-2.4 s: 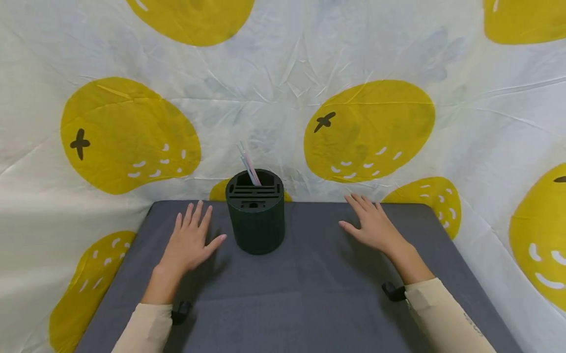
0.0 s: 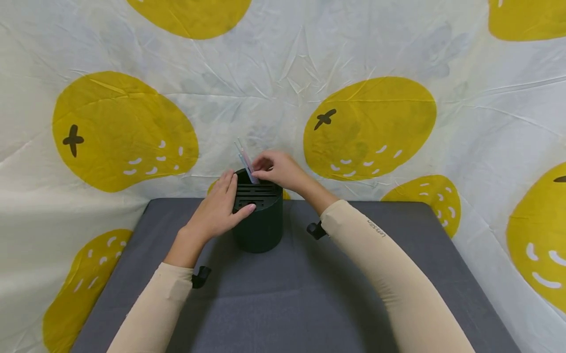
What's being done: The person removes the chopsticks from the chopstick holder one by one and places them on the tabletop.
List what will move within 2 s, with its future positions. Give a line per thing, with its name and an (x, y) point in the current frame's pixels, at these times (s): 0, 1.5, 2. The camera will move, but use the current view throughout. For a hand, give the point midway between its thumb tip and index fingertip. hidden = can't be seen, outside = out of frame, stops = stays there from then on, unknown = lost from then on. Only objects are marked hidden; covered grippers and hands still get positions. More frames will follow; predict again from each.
light blue chopstick: (249, 168) (263, 157) (278, 145)
right hand: (256, 171) (266, 150) (285, 128)

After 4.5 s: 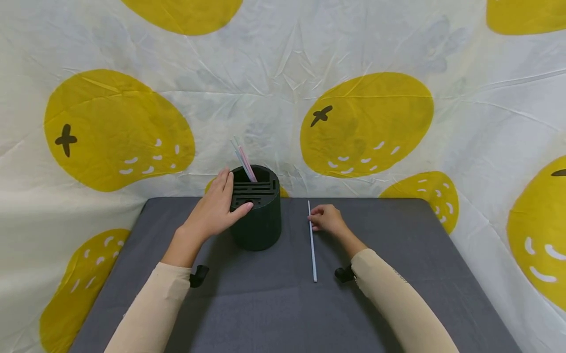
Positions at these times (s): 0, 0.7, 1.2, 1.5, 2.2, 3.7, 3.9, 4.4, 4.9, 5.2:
light blue chopstick: hidden hidden hidden hidden hidden (241, 164) (241, 163) (244, 163) (255, 153) (263, 144)
right hand: (315, 217) (312, 221) (313, 221) (315, 217) (298, 182) (247, 172) (247, 174) (248, 169) (256, 148) (263, 134)

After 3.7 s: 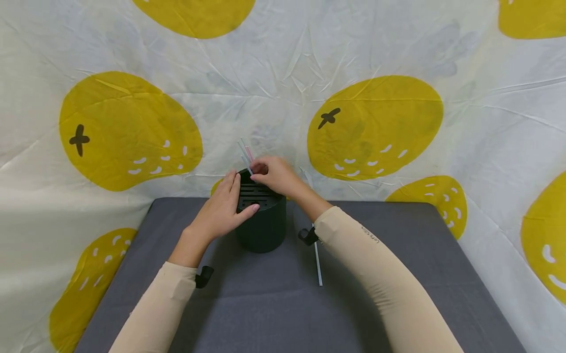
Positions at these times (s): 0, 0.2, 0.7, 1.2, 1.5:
light blue chopstick: (248, 165) (248, 164) (251, 164) (262, 154) (270, 145)
right hand: (254, 173) (254, 175) (255, 170) (264, 149) (271, 136)

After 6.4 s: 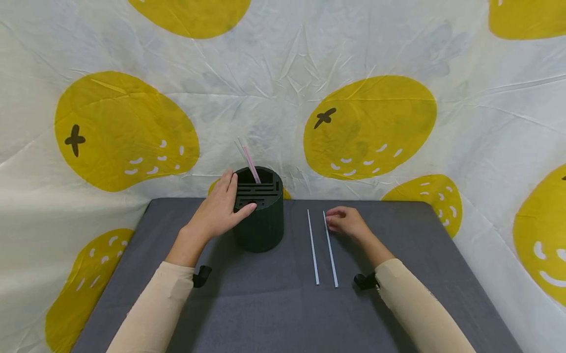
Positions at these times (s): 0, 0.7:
right hand: (333, 218) (316, 187)

